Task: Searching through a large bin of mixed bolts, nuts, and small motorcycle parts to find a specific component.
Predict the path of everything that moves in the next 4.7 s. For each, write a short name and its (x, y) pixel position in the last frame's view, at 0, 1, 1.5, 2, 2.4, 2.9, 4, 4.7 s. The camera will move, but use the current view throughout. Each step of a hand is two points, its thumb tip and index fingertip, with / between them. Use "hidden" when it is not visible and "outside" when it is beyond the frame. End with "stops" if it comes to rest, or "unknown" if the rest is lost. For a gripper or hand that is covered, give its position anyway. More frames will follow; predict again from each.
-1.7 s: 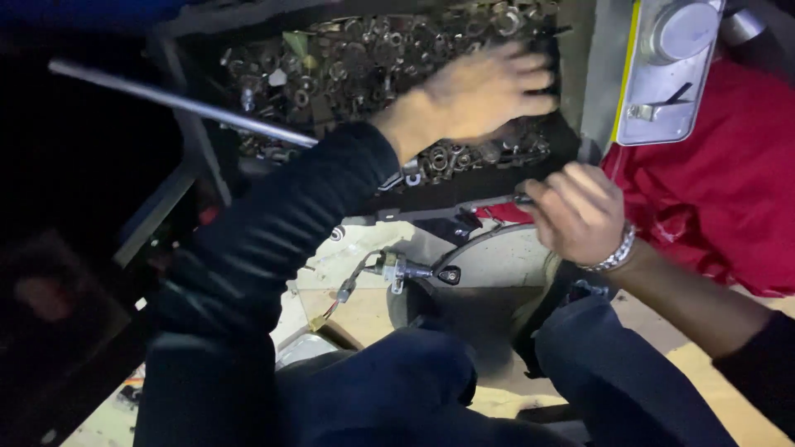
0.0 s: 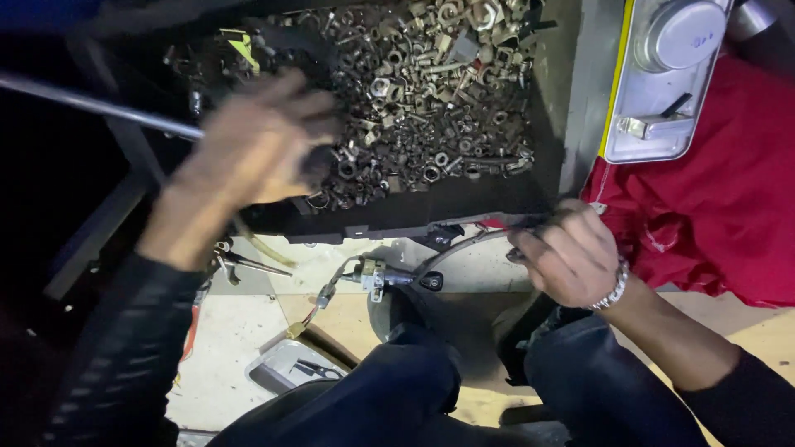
large grey bin of nuts and bolts: (354, 112) (357, 102) (353, 106) (359, 89) (359, 94) (357, 93) (359, 105) (357, 100)
left hand: (319, 172)/(326, 138) (483, 138)/(489, 105) (495, 91)/(531, 5) (400, 214)/(419, 185) (500, 110)/(521, 51) (406, 198)/(418, 169) (423, 61)/(448, 50) (402, 112)/(417, 84)
right hand: (528, 272)/(518, 232) (523, 255)/(512, 239) (515, 248)/(506, 237) (519, 249)/(505, 236) (514, 241)/(503, 230) (514, 243)/(503, 234) (513, 240)/(503, 228) (514, 243)/(502, 226)

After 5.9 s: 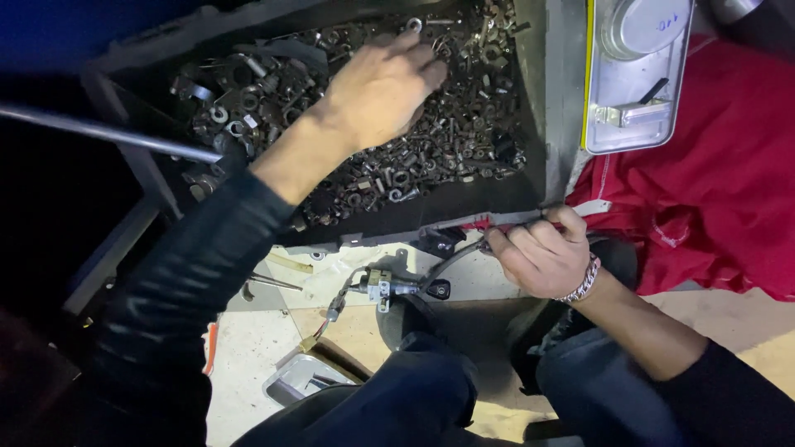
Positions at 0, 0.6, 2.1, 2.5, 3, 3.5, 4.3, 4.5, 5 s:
large grey bin of nuts and bolts: (342, 114) (344, 114) (323, 133) (323, 133) (323, 133) (323, 133) (342, 122) stops
small dark metal fastener: hidden hidden (456, 171) (438, 180) (455, 181) hidden hidden hidden hidden
left hand: (410, 95)/(431, 78) (424, 103)/(438, 87) (453, 166)/(452, 164) (417, 189)/(435, 160) (443, 192)/(447, 162) (399, 203)/(405, 188) (399, 144)/(385, 107) (352, 184)/(319, 163) (282, 194)/(262, 168)
right hand: (503, 239)/(493, 229) (506, 241)/(494, 230) (461, 193)/(475, 164) (460, 181)/(468, 169) (467, 175)/(474, 167) (455, 187)/(463, 181) (469, 187)/(497, 200) (469, 192)/(498, 202) (553, 292)/(566, 283)

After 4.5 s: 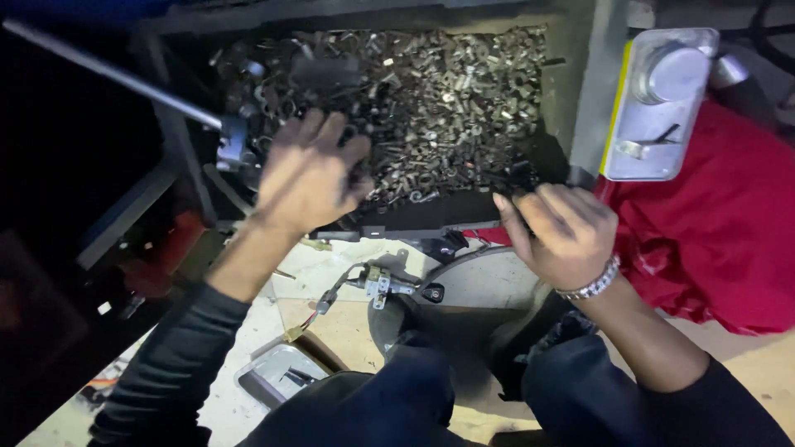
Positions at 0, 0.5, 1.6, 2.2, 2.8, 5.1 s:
large grey bin of nuts and bolts: (379, 118) (374, 119) (376, 130) (384, 136) (388, 138) (397, 151)
left hand: (379, 177)/(349, 154) (308, 178)/(293, 150) (512, 166)/(519, 134) (346, 236)/(376, 208) (514, 124)/(527, 83) (433, 106)/(477, 88)
right hand: (496, 197)/(522, 210) (557, 297)/(569, 290) (514, 231)/(531, 240) (506, 244)/(525, 243) (513, 248)/(525, 245) (518, 247)/(527, 245)

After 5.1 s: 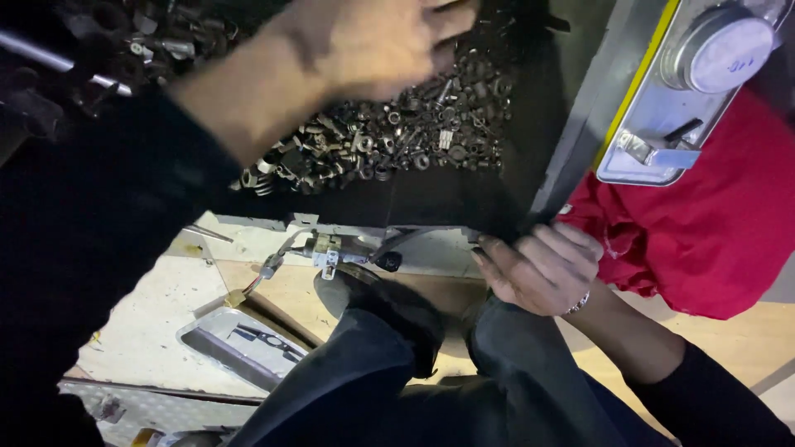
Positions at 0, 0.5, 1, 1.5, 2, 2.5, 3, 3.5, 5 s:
large grey bin of nuts and bolts: (342, 112) (338, 108) (338, 87) (346, 81) (452, 106) (491, 86) stops
long chrome metal rod: (50, 58) (50, 58) (50, 58) (50, 58) (50, 58) (50, 58) (50, 58) (50, 58) (607, 154)
left hand: (392, 48)/(452, 27) (433, 72)/(470, 49) (363, 160)/(366, 162) (364, 228)/(343, 216) (445, 290)/(446, 281) (202, 360)/(216, 345) (252, 350)/(279, 325) (139, 390)/(197, 352) (342, 250)/(281, 259)
right hand: (480, 247)/(490, 244) (483, 245)/(494, 238) (530, 264)/(537, 273) (514, 195)/(573, 231) (617, 237)/(647, 260) (532, 328)/(524, 313) outside/(236, 380) (293, 386)/(276, 346) (782, 196)/(765, 225)

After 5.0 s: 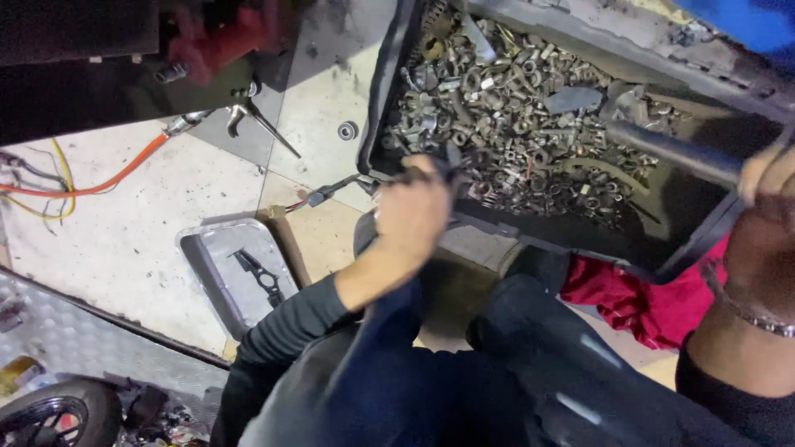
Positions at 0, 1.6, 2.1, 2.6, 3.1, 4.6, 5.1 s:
long chrome metal rod: (696, 156) (657, 21) (624, 76) (655, 143) (577, 94) (553, 128) (613, 155)
left hand: (467, 170)/(411, 160) (344, 243)/(333, 242) (327, 138)/(324, 163) (330, 85)/(348, 115) (322, 90)/(349, 113) (328, 87)/(346, 116) (327, 89)/(344, 119)
right hand: outside/(791, 215) (602, 2)/(584, 55) (648, 93)/(651, 128) (578, 130)/(602, 163) (589, 82)/(590, 100) (590, 125)/(570, 129) (562, 157)/(579, 165)

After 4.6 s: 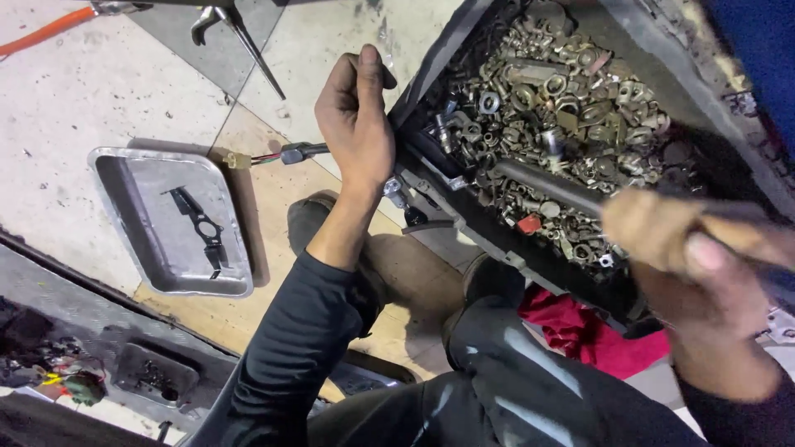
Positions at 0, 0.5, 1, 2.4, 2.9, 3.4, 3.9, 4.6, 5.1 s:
long chrome metal rod: (646, 217) (684, 256) (640, 198) (637, 127) (653, 252) (699, 321) (642, 180) (734, 191) (773, 320)
left hand: (368, 56)/(376, 99) (367, 60)/(373, 102) (366, 60)/(377, 101) (355, 66)/(376, 100) (359, 67)/(381, 101) (364, 65)/(383, 102) (361, 59)/(372, 102) (374, 57)/(390, 98) (383, 61)/(399, 97)
right hand: (692, 231)/(656, 219) (616, 231)/(626, 241) (530, 180)/(528, 195) (575, 108)/(585, 140) (553, 212)/(569, 236) (620, 285)/(652, 316) (544, 129)/(571, 161) (748, 236)/(716, 234) (687, 241)/(713, 279)

